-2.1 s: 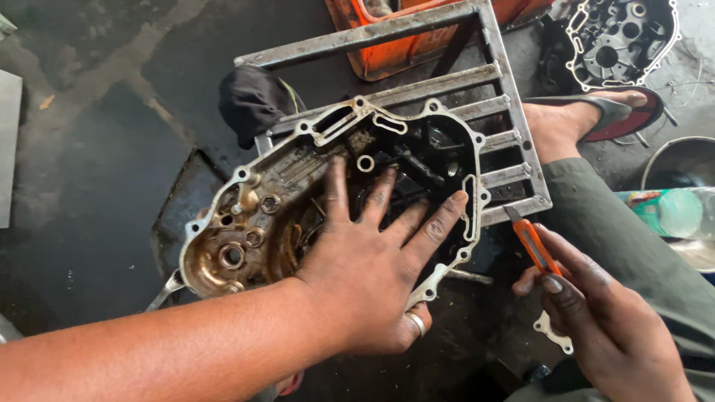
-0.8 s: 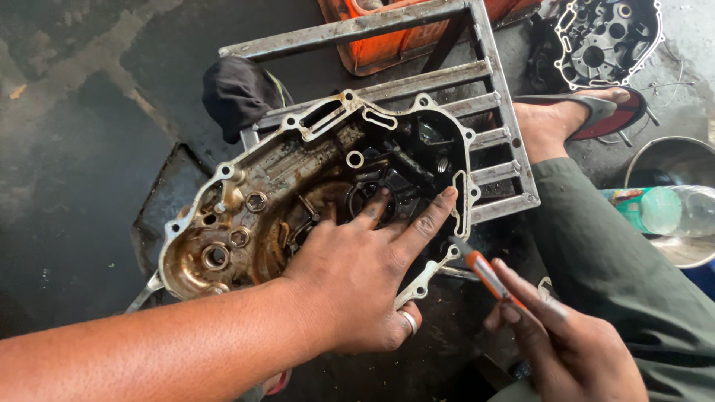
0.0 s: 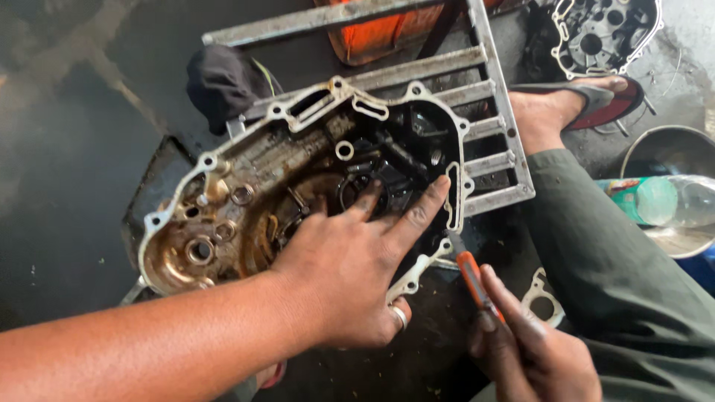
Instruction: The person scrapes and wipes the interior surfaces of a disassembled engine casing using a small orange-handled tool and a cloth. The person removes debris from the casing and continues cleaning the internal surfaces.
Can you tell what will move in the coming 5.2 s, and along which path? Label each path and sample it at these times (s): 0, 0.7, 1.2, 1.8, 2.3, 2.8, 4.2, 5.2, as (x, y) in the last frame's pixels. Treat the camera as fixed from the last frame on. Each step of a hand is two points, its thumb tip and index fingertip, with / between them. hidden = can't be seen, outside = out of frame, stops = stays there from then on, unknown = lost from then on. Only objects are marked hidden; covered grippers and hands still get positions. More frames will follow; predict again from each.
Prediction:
orange utility knife: (474, 279) (468, 272) (474, 267) (467, 267) (471, 263) (461, 275) (433, 310) (431, 321)
left hand: (400, 306)/(437, 168) (401, 306)/(436, 168) (401, 307)/(438, 168) (396, 302)/(431, 170) (398, 300)/(430, 172) (403, 298)/(434, 164) (433, 340)/(438, 165) (349, 360)/(447, 205)
right hand: (490, 334)/(479, 290) (486, 318)/(483, 272) (491, 304)/(490, 258) (488, 305)/(486, 261) (490, 301)/(485, 257) (485, 311)/(475, 267) (464, 345)/(451, 307) (460, 337)/(444, 310)

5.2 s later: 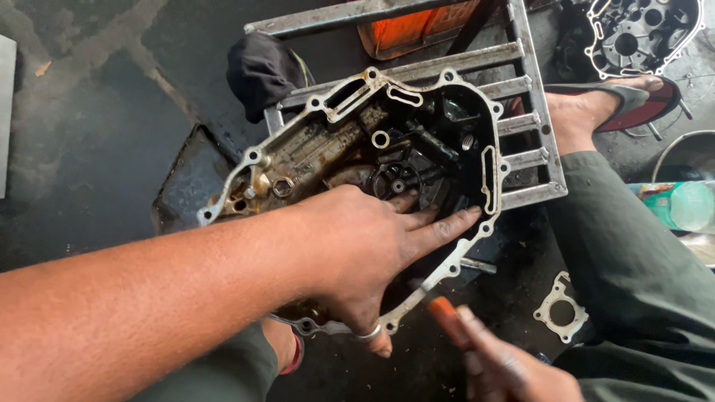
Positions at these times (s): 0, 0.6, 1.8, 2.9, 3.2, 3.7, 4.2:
large oily engine casing: (352, 195) (353, 188) (369, 191) stops
orange utility knife: (449, 320) (422, 329) (466, 315) (450, 318) (449, 318) (454, 320) (465, 323)
left hand: (371, 354)/(480, 205) (358, 348)/(475, 206) (379, 348)/(489, 235) (366, 350)/(477, 241) (365, 353)/(481, 243) stops
right hand: (480, 340)/(464, 311) (461, 372)/(436, 335) (493, 348)/(482, 311) (481, 357)/(471, 316) (480, 354)/(468, 318) (484, 352)/(470, 316) (490, 358)/(476, 321)

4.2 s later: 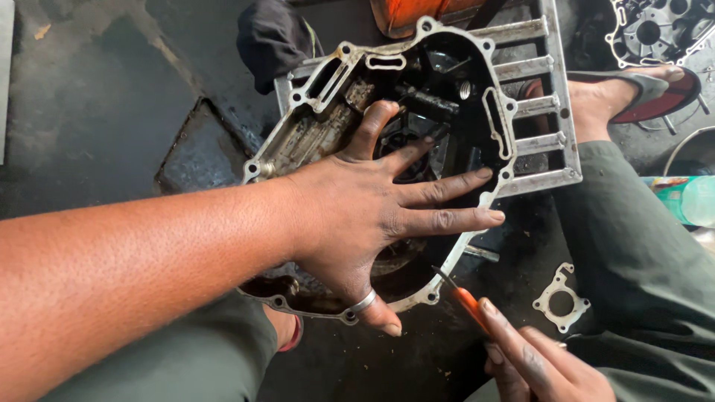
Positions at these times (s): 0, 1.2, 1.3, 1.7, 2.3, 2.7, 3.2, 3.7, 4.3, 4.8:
orange utility knife: (473, 309) (463, 310) (463, 309) (464, 309) (459, 316) (484, 288) (463, 320) (469, 311) (464, 317) (481, 321)
left hand: (375, 335)/(499, 222) (377, 336)/(502, 224) (381, 337)/(499, 221) (379, 335)/(497, 220) (378, 335)/(499, 223) (380, 336)/(503, 221) (381, 338)/(503, 222) (382, 342)/(506, 225) (383, 338)/(506, 224) (390, 339)/(507, 221)
right hand: (496, 344)/(484, 307) (501, 340)/(492, 307) (499, 345)/(493, 308) (495, 346)/(487, 308) (492, 346)/(490, 314) (505, 337)/(501, 302) (515, 357)/(492, 336) (502, 344)/(484, 309) (523, 340)/(507, 317) (516, 359)/(504, 321)

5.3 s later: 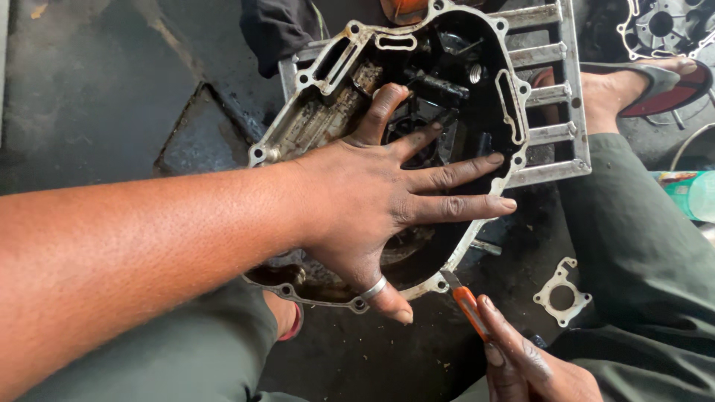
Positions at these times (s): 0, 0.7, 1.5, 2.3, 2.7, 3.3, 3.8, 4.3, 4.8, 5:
large oily engine casing: (388, 156) (388, 155) (401, 203) (396, 253) (421, 206) (416, 167) (422, 188) (428, 193) (422, 162) (414, 158)
orange utility knife: (471, 312) (437, 321) (582, 257) (529, 216) (565, 253) (570, 258) (572, 260) (569, 256) (564, 257) (561, 260)
left hand: (383, 323)/(509, 213) (394, 322)/(517, 206) (399, 296)/(465, 175) (476, 330)/(452, 211) (377, 161)/(263, 67) (364, 172)/(276, 99) (338, 146)/(253, 93) (506, 336)/(463, 197) (447, 276)/(442, 227) (439, 267)/(435, 225)
right hand: (493, 337)/(481, 302) (476, 357)/(449, 322) (571, 300)/(584, 261) (523, 241)/(521, 215) (559, 265)/(557, 237) (564, 277)/(563, 249) (568, 281)/(565, 252) (558, 283)/(567, 240) (560, 285)/(562, 244) (553, 284)/(558, 244)

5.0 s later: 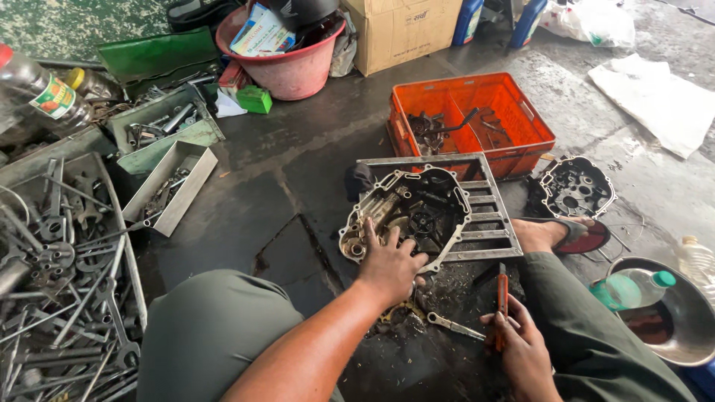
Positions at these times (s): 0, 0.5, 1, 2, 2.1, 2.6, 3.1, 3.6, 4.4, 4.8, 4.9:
large oily engine casing: (407, 221) (410, 205) (401, 202) (398, 208) (398, 208) (402, 205) (393, 209) (419, 215) (400, 222) stops
orange utility knife: (502, 301) (503, 277) (476, 267) (467, 284) (466, 284) hidden hidden hidden hidden hidden hidden
left hand: (422, 280)/(419, 260) (415, 266)/(413, 244) (412, 259)/(409, 244) (401, 250)/(403, 255) (401, 249)/(402, 255) (414, 248)/(411, 253) (409, 248)/(406, 250) (424, 254)/(432, 241) (409, 273)/(410, 268) stops
right hand: (499, 315)/(500, 295) (500, 289)/(501, 269) (473, 258)/(470, 246) (436, 276)/(455, 293) (441, 273)/(453, 292) (455, 270)/(452, 277) (393, 224)/(403, 241) (409, 235)/(421, 247) (456, 275)/(454, 272) (446, 275)/(449, 272) (445, 273)/(450, 271)

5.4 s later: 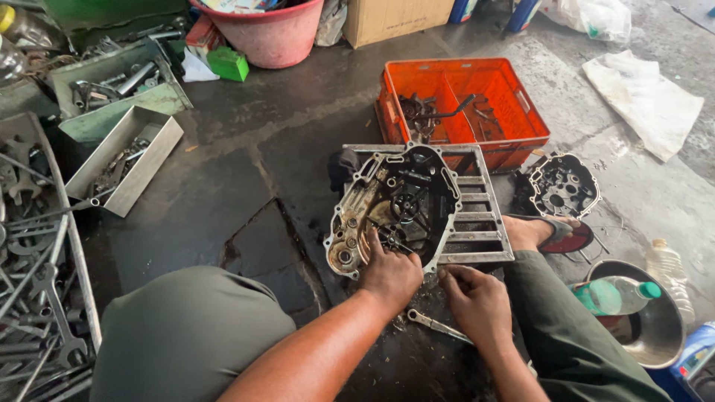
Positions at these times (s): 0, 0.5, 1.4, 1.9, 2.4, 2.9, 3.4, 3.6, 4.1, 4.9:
left hand: (402, 268)/(401, 265) (404, 267)/(402, 264) (403, 267)/(402, 266) (403, 265)/(401, 262) (403, 264)/(401, 263) (400, 265)/(398, 265) (402, 266)/(403, 258) (391, 311)/(408, 268) (388, 311)/(411, 265) (398, 312)/(396, 278)
right hand: (440, 270)/(444, 268) (443, 271)/(448, 266) (443, 271)/(448, 265) (445, 261)/(451, 258) (448, 247)/(451, 244) (453, 237)/(458, 235) (445, 251)/(449, 249) (453, 247)/(458, 242) (461, 296)/(457, 279) (442, 302)/(438, 287)

